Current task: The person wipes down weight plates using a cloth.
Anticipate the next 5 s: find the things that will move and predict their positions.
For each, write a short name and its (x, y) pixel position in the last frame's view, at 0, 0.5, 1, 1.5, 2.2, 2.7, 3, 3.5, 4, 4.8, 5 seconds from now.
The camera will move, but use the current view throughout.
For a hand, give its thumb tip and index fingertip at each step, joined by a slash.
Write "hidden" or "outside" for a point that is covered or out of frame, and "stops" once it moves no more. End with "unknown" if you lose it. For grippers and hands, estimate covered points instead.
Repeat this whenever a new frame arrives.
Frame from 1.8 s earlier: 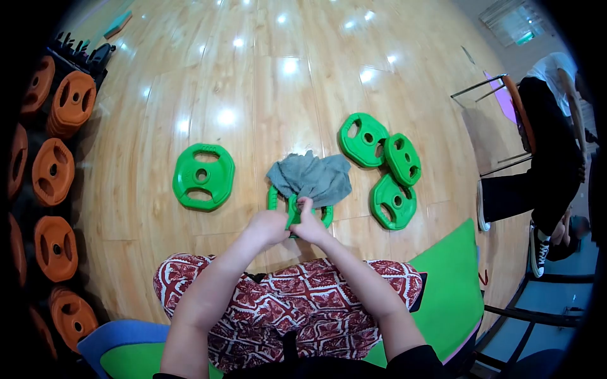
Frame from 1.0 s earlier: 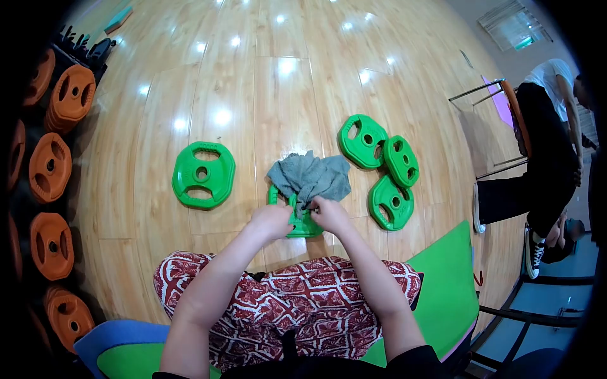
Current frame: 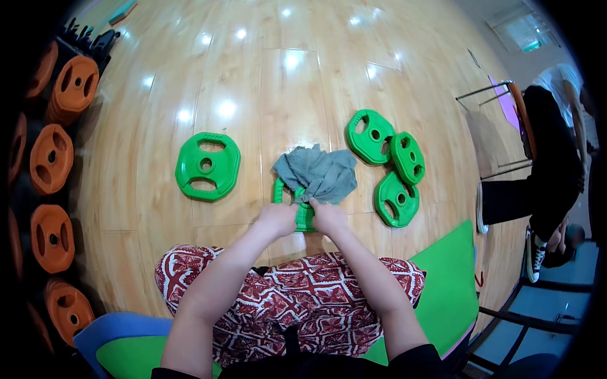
grey-green cloth: (316, 172) (315, 171) (313, 171) (314, 170) (323, 174) (335, 176) (340, 180) (356, 183) (367, 187) (344, 186) (331, 182)
green weight plate: (301, 204) (300, 204) (301, 201) (302, 200) (308, 202) (313, 203) (309, 203) (312, 211) (298, 213) (298, 230) (302, 221)
left hand: (292, 224)/(291, 212) (287, 216)/(285, 209) (289, 211)/(289, 205) (291, 215)/(290, 208) (292, 229)/(293, 212) (330, 238)/(333, 220) (334, 222)/(332, 213) (311, 241)/(310, 225) (285, 216)/(282, 202) (300, 253)/(301, 227) (295, 249)/(298, 224)
right hand: (317, 217)/(312, 204) (311, 210)/(311, 200) (311, 208)/(310, 196) (302, 201)/(299, 202) (366, 188)/(361, 193) (353, 191)/(352, 191) (359, 184)/(356, 184) (400, 156)/(394, 156) (377, 183)/(377, 176) (311, 216)/(321, 219) (331, 193)/(334, 202)

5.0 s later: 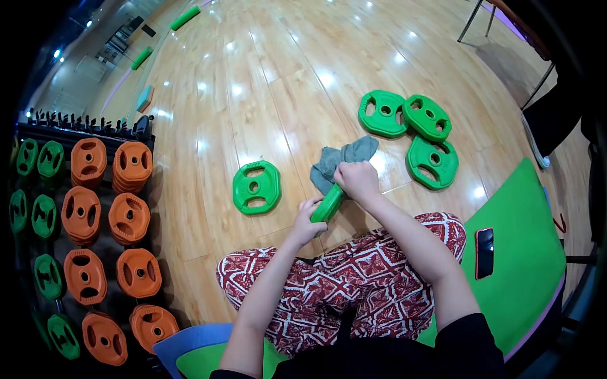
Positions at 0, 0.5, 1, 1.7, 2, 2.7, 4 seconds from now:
grey-green cloth: (334, 161) (342, 162) (336, 160) (353, 166) (367, 165) (338, 163) (348, 161)
green weight plate: (328, 204) (328, 212) (326, 203) (334, 203) (341, 205) (337, 196) (325, 202)
left hand: (327, 229)/(327, 208) (328, 233)/(328, 215) (320, 215)/(317, 205) (337, 203)/(325, 200) (338, 210)/(327, 204) (338, 208)/(326, 204) (321, 211)/(311, 208)
right hand: (337, 171)/(344, 177) (331, 188)/(338, 191) (346, 164)/(351, 169) (369, 135)/(371, 146) (383, 127)/(384, 139) (343, 169)/(350, 174) (336, 173)/(339, 178)

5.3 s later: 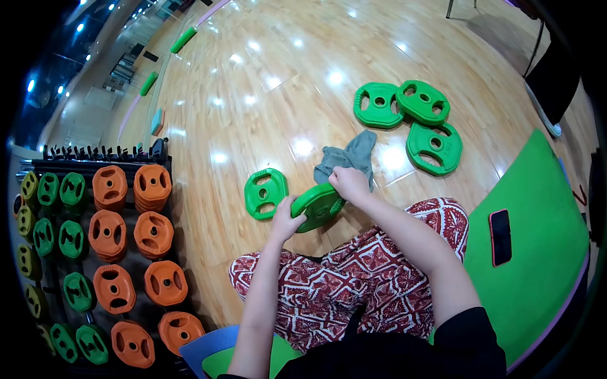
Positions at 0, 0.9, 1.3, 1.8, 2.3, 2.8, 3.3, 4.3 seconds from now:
grey-green cloth: (347, 159) (352, 159) (352, 158) (356, 147) (346, 157) (343, 158) (338, 158) (343, 157)
green weight plate: (318, 205) (312, 207) (315, 209) (323, 193) (328, 193) (320, 193) (318, 197) (319, 198)
left hand: (304, 214)/(299, 196) (303, 213)/(292, 198) (317, 211)/(307, 198) (313, 206)/(299, 198) (336, 198)/(325, 187) (329, 198)/(318, 189) (309, 214)/(299, 203) (327, 203)/(318, 193)
right hand: (333, 175)/(337, 178) (326, 174)/(329, 176) (326, 174)/(329, 176) (335, 154)/(338, 160) (328, 173)/(335, 176) (322, 180)/(329, 182) (343, 162)/(349, 169) (316, 180)/(323, 182)

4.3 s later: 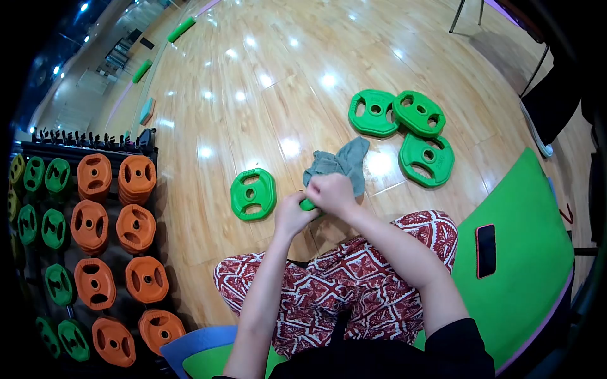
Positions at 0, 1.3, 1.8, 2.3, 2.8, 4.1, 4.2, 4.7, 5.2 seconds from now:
grey-green cloth: (339, 164) (330, 168) (336, 168) (330, 166) (328, 173) (324, 165) (326, 167) (327, 161) (331, 166)
green weight plate: (310, 204) (323, 200) (311, 208) (314, 209) (325, 209) (304, 211) (304, 211) (308, 209) (317, 205)
left hand: (317, 209)/(309, 198) (320, 215)/(313, 206) (324, 215)/(315, 205) (305, 223)/(300, 211) (317, 223)/(311, 214) (302, 215)/(297, 210) (310, 215)/(303, 210) (300, 217)/(296, 212) (313, 214)/(306, 208)
right hand: (310, 186)/(315, 188) (338, 173)/(342, 177) (307, 196)/(316, 195) (331, 172)/(336, 178) (333, 156)/(335, 162) (304, 183)/(312, 188) (299, 191)/(308, 195) (315, 168)/(321, 175) (328, 178)/(335, 183)

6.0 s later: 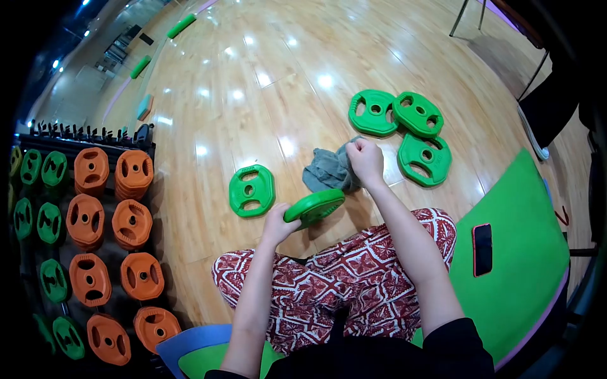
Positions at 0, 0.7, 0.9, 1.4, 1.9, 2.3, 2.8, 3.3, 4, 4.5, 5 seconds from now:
green weight plate: (315, 207) (316, 210) (314, 205) (308, 206) (302, 207) (293, 199) (250, 178) (256, 183) stops
left hand: (299, 222)/(293, 214) (324, 215)/(311, 203) (317, 212)/(303, 203) (315, 209)/(300, 204) (294, 205)/(282, 200) (279, 184)/(270, 187) (233, 168)/(232, 179) (235, 175)/(226, 187) (309, 199)/(301, 175) (300, 190)/(296, 181) (300, 188)/(298, 180)
right hand: (350, 143)/(356, 155) (308, 182)/(315, 187) (321, 181)/(328, 186) (311, 188)/(319, 191) (329, 169)/(333, 174) unknown

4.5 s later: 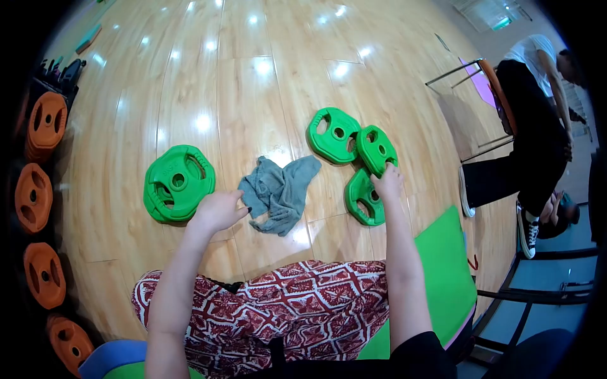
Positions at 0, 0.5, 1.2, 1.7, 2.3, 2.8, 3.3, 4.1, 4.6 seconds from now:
grey-green cloth: (278, 191) (278, 191) (278, 191) (278, 191) (278, 191) (276, 188) (317, 190) (290, 200) (280, 198)
green weight plate: (377, 150) (378, 151) (371, 161) (321, 178) (265, 230) (255, 219) (272, 210) (274, 222) (272, 224)
left hand: (245, 213)/(239, 196) (245, 210)/(242, 195) (248, 199)/(250, 194) (263, 203)/(263, 169) (248, 237)/(232, 230) (241, 226)/(226, 222) (258, 225)/(244, 220) (266, 242)/(248, 224) (280, 239)/(272, 225)
right hand: (373, 177)/(388, 166) (369, 176)/(387, 170) (372, 176)/(385, 174) (336, 191)/(351, 184) (277, 239)/(287, 220) (287, 217)/(298, 219) (361, 184)/(369, 182) (310, 188)/(318, 185) (275, 220)/(276, 210)

